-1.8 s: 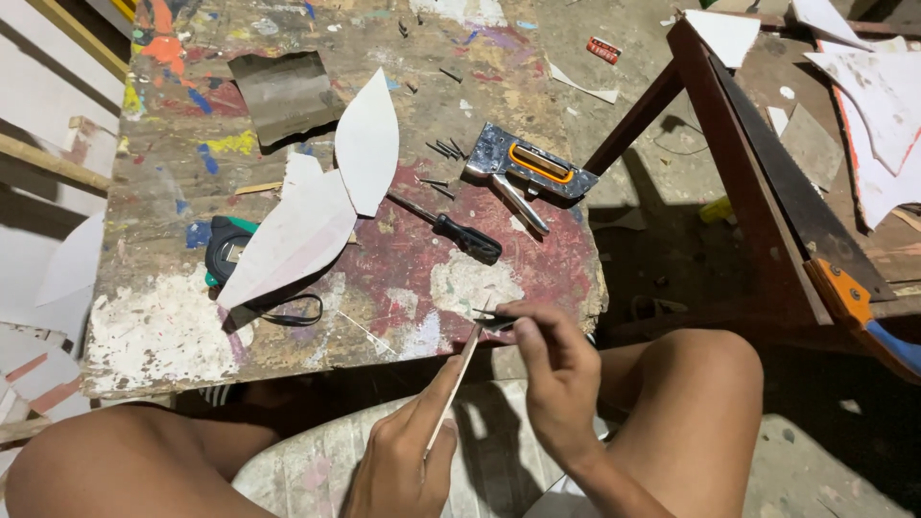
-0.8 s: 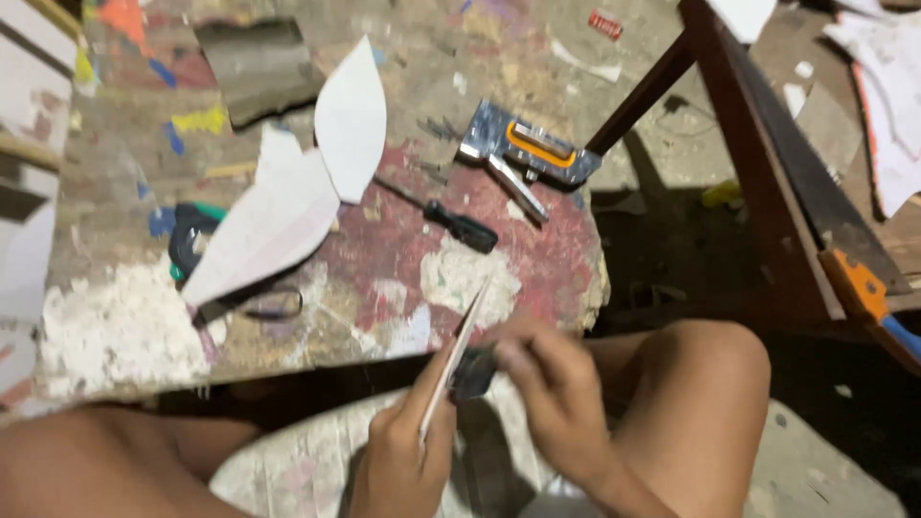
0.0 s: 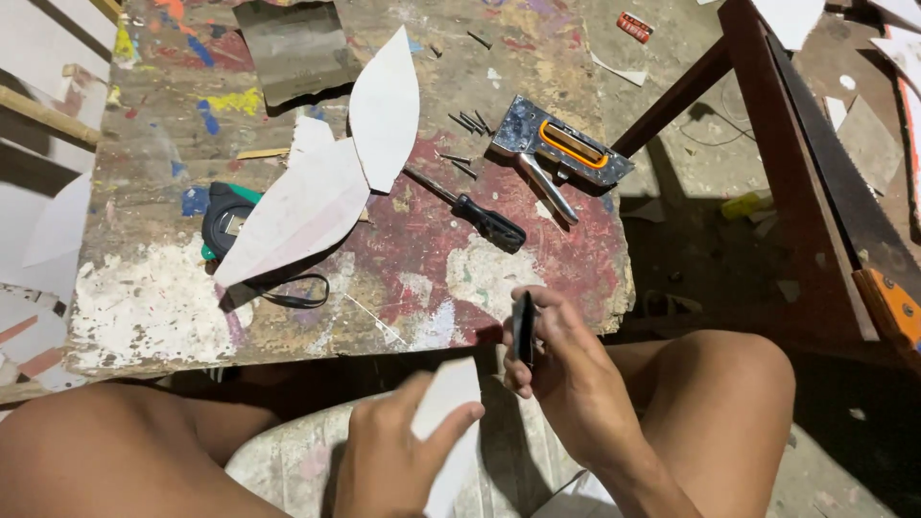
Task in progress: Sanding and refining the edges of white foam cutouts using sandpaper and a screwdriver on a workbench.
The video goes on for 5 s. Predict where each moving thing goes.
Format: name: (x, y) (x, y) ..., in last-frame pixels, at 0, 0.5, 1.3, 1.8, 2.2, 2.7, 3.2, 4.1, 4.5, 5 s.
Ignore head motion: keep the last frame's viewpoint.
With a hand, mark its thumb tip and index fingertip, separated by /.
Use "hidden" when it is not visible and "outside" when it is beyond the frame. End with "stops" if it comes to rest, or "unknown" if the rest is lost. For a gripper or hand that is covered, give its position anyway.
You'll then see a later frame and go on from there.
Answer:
small folded dark sandpaper: (524, 328) (492, 333) (489, 324) (459, 324) (461, 340) (504, 326) (487, 333) (465, 344) (463, 353) (480, 349)
white leaf-shaped foam cutout with red stripe: (452, 435) (444, 421) (441, 392) (434, 372) (440, 383) (457, 392) (446, 379) (454, 375) (451, 377) (465, 376)
left hand: (478, 410)/(440, 392) (455, 352)/(472, 397) (451, 379)/(453, 344) (444, 369)/(437, 364) (466, 398)/(454, 377) (465, 401)/(445, 351) (453, 378)/(450, 385) (458, 368)/(457, 383) (455, 365)/(455, 379) (471, 375)/(462, 384)
right hand: (546, 310)/(515, 296) (496, 342)/(486, 314) (487, 332)/(475, 316) (472, 338)/(455, 305) (462, 344)/(461, 336) (495, 338)/(504, 325) (484, 346)/(493, 349) (480, 360)/(464, 332) (484, 374)/(469, 356) (494, 359)/(485, 332)

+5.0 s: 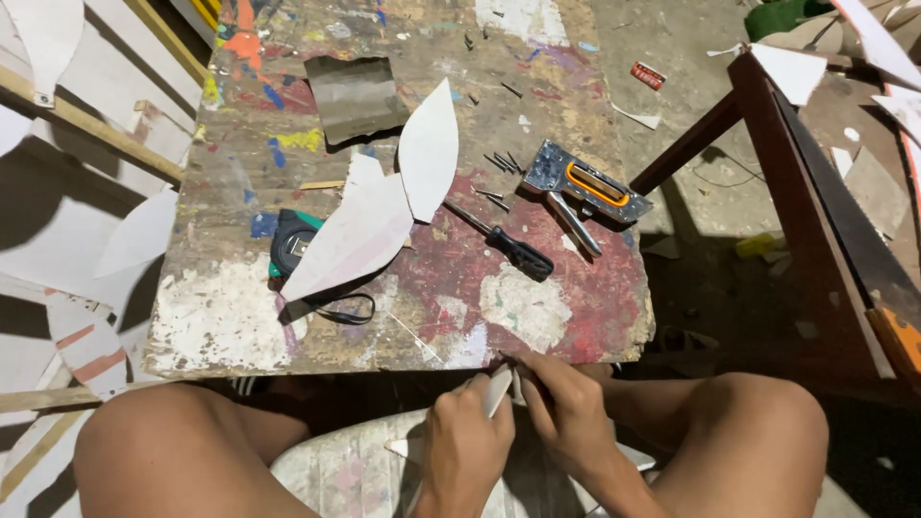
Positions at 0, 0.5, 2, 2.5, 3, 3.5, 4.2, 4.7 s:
small folded dark sandpaper: (512, 370) (502, 371) (483, 354) (498, 355) (500, 355) (508, 360) (515, 362) (519, 359)
white leaf-shaped foam cutout with red stripe: (495, 396) (485, 394) (474, 394) (485, 395) stops
left hand: (501, 395)/(492, 404) (491, 391)/(483, 401) (481, 390)/(490, 393) (491, 398)/(492, 399) (492, 395)/(493, 386) (492, 395)/(488, 394) (499, 394)/(492, 401) (501, 393)/(489, 404)
right hand: (525, 380)/(517, 354) (512, 382)/(501, 361) (493, 356)/(482, 355) (508, 358)/(486, 336) (511, 358)/(502, 332) (515, 365)/(505, 341) (519, 363)/(494, 346) (525, 356)/(498, 342)

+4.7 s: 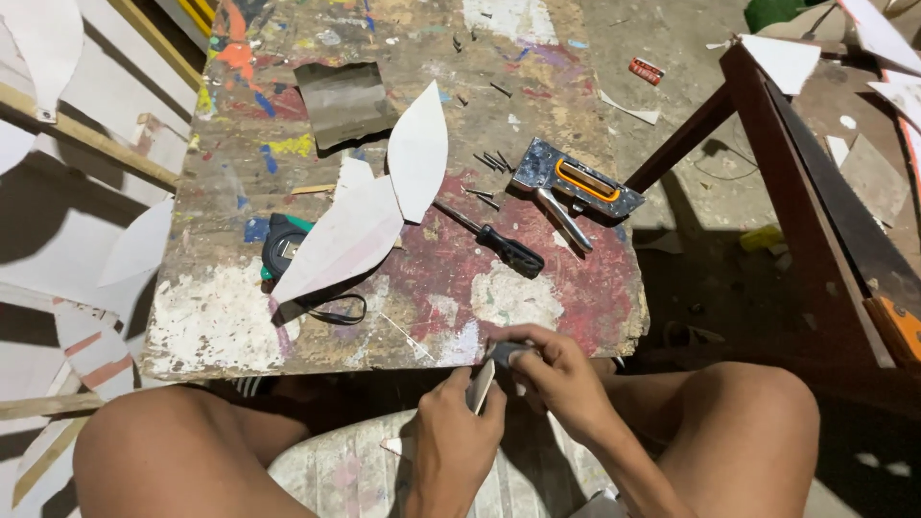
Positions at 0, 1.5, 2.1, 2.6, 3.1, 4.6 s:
small folded dark sandpaper: (507, 353) (511, 332) (488, 358) (507, 333) (493, 342) (478, 346)
white leaf-shaped foam cutout with red stripe: (481, 390) (471, 433) (460, 442) (479, 439) (469, 378) (474, 372)
left hand: (491, 388)/(480, 399) (490, 382)/(478, 401) (465, 346)/(486, 390) (493, 363)/(482, 393) (479, 370)/(465, 386) (476, 376)/(470, 386)
right hand: (513, 350)/(486, 337) (507, 334)/(502, 341) (489, 359)/(476, 364) (502, 330)/(491, 331) (487, 341)/(474, 338) (476, 347)/(464, 349)

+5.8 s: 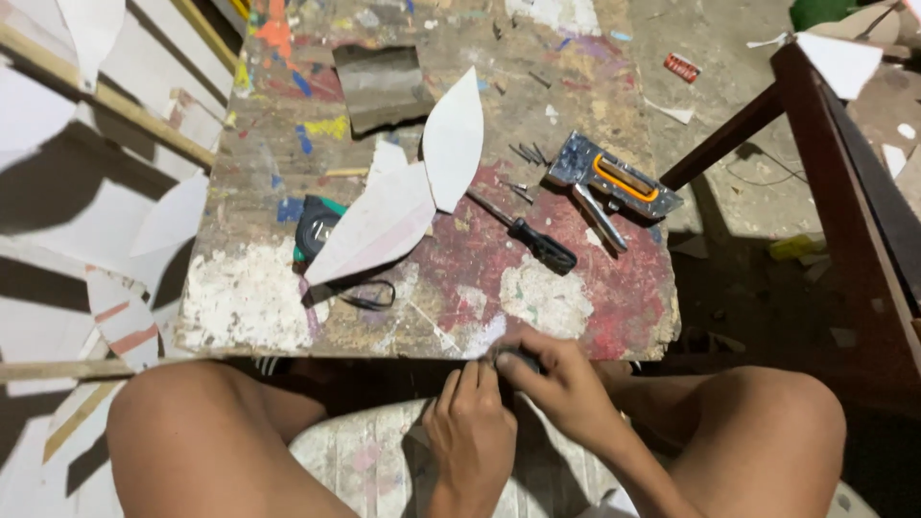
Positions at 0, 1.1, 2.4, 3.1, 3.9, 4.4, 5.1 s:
small folded dark sandpaper: (509, 355) (521, 350) (514, 339) (555, 330) (546, 344) (518, 373) (513, 375)
white leaf-shaped foam cutout with red stripe: hidden (501, 370) (488, 372) (520, 406) (500, 414) (485, 419) (490, 429)
left hand: (485, 388)/(491, 376) (493, 386)/(496, 373) (496, 371)/(488, 366) (498, 358)/(480, 359) (468, 342)/(462, 346) (481, 350)/(493, 355) (471, 322)/(481, 341)
right hand: (497, 356)/(488, 361) (503, 347)/(497, 358) (506, 339)/(497, 344) (543, 328)/(536, 339) (528, 345)/(523, 355) (503, 376)/(492, 372) (497, 383)/(473, 372)

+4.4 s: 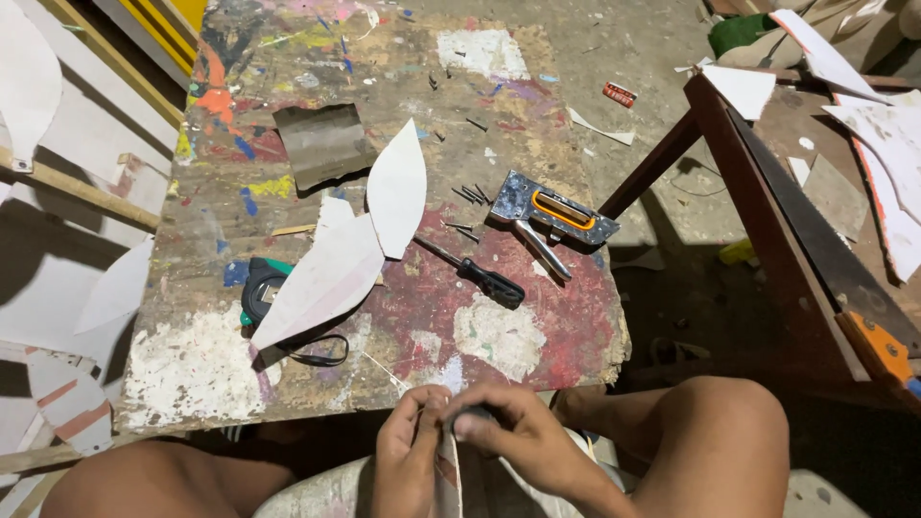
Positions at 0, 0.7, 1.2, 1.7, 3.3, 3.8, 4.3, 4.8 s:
small folded dark sandpaper: (469, 419) (465, 422) (459, 479) (486, 497) hidden hidden hidden hidden
white leaf-shaped foam cutout with red stripe: (448, 468) (452, 477) (443, 456) (429, 437) (401, 321) (291, 338) (361, 325) (365, 270)
plain white leaf-shaped foam cutout: hidden hidden hidden hidden hidden hidden outside (705, 367)
long white leaf-shaped foam cutout with pink tint: (324, 281) (324, 281) (324, 281) (324, 281) (364, 268) (267, 268) (329, 264) (367, 233)
left hand: (438, 397)/(452, 399) (426, 369)/(438, 387) (424, 362)/(431, 377) (400, 361)/(398, 363) (328, 332)/(316, 318) (235, 358)/(223, 343) (306, 334)/(295, 350) (309, 288)/(286, 279)
right hand: (454, 425)/(445, 420) (448, 433)/(426, 423) (451, 492)/(433, 487) outside unknown

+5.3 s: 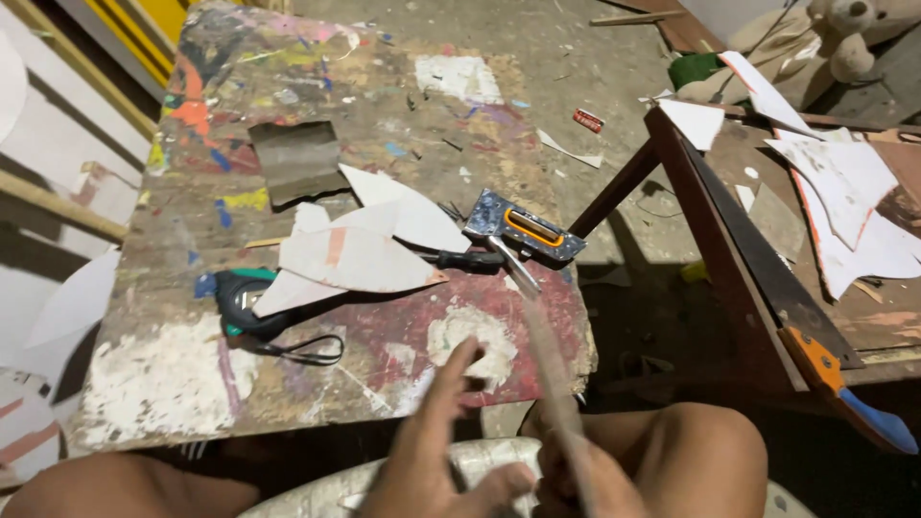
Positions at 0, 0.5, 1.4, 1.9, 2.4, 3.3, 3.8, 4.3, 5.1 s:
small folded dark sandpaper: hidden hidden (508, 363) (471, 393) (474, 379) (468, 418) (474, 400) (475, 394) (479, 372)
plain white leaf-shaped foam cutout: (554, 388) (471, 418) (465, 440) (458, 451) (457, 449) (461, 446) (457, 447) (461, 448) (456, 461)
left hand: (525, 472)/(469, 335) (459, 408)/(452, 360) (460, 400)/(472, 414) (457, 406)/(474, 435) (454, 401)/(470, 448) (470, 395)/(471, 443) (457, 400)/(466, 443) (465, 397)/(472, 447) (457, 405)/(464, 447)
right hand: (541, 471)/(554, 476) (541, 429)/(537, 434) (518, 361)/(506, 351) (495, 428)/(483, 400) (509, 407)/(487, 378) (488, 462)/(469, 414) (474, 467)/(487, 412) (517, 434)/(489, 401) (508, 415)/(491, 375)

